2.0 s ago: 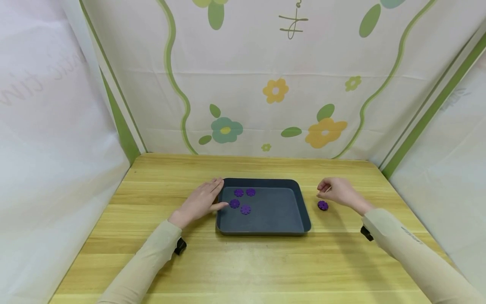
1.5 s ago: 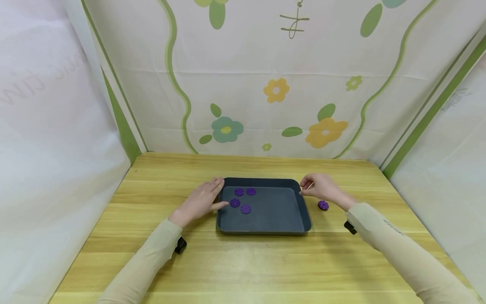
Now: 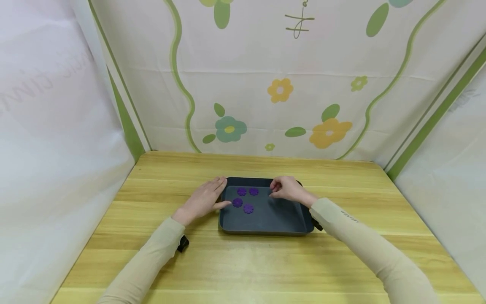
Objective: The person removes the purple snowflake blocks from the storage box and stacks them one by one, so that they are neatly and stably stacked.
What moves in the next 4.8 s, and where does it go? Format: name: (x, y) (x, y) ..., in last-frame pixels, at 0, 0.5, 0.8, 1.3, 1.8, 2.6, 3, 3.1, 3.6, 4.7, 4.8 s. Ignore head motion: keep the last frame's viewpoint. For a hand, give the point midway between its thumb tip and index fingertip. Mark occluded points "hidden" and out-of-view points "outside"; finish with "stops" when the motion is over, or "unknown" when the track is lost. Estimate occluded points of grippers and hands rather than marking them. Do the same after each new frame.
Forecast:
right hand: (271, 195) (265, 195) (261, 195) (257, 195) stops

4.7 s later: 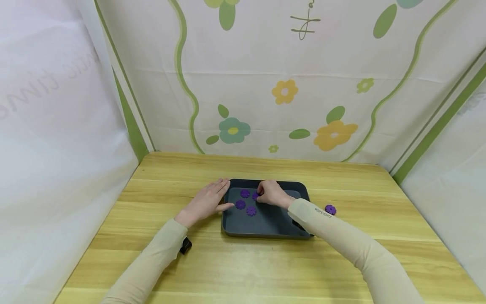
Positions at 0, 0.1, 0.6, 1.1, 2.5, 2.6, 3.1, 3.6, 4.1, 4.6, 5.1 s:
purple snowflake block: (256, 196) (256, 196) (257, 197) (262, 198) (296, 194) (298, 194) (309, 193) (322, 198) (329, 203) (330, 206) (330, 207)
right hand: (257, 198) (257, 198) (257, 201) (264, 200) (299, 197) (302, 198) (314, 197) (326, 202) (332, 208) (334, 211) (335, 212)

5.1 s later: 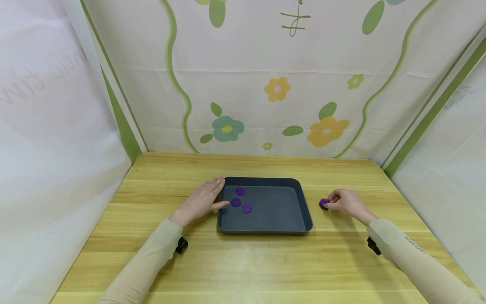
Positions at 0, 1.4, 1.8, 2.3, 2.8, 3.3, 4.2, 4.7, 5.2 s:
right hand: (329, 207) (328, 203) (318, 197) (301, 195) (282, 197) (271, 199) (252, 208) (247, 211) (246, 211)

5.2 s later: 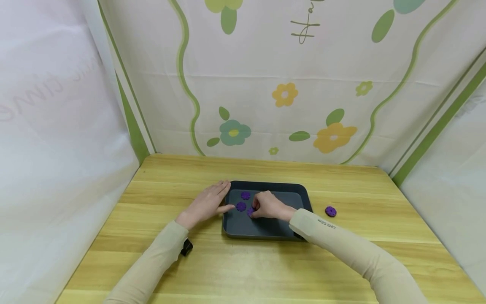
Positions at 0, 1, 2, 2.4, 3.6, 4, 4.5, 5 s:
purple snowflake block: (251, 212) (253, 211) (283, 201) (301, 197) (328, 205) stops
right hand: (252, 214) (254, 213) (286, 204) (303, 200) (332, 209) (334, 212) stops

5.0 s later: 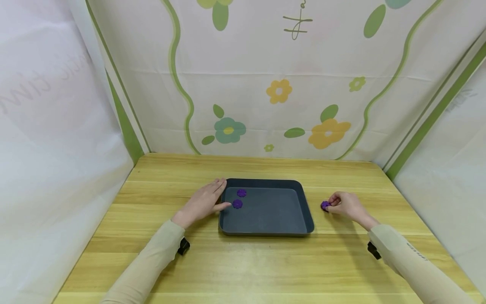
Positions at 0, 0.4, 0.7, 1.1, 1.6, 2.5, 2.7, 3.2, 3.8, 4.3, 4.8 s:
right hand: (330, 209) (330, 209) (330, 208) (328, 203) (309, 195) (268, 191) (262, 192) (251, 195) (244, 197) stops

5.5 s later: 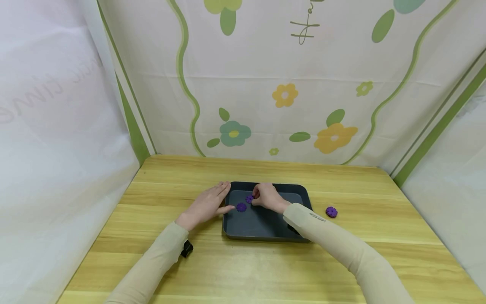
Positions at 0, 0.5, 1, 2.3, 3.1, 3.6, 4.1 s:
purple snowflake block: (250, 198) (253, 200) (252, 201) (266, 200) (291, 195) (305, 194) (319, 197)
right hand: (252, 201) (254, 203) (254, 203) (269, 202) (295, 198) (309, 197) (324, 202)

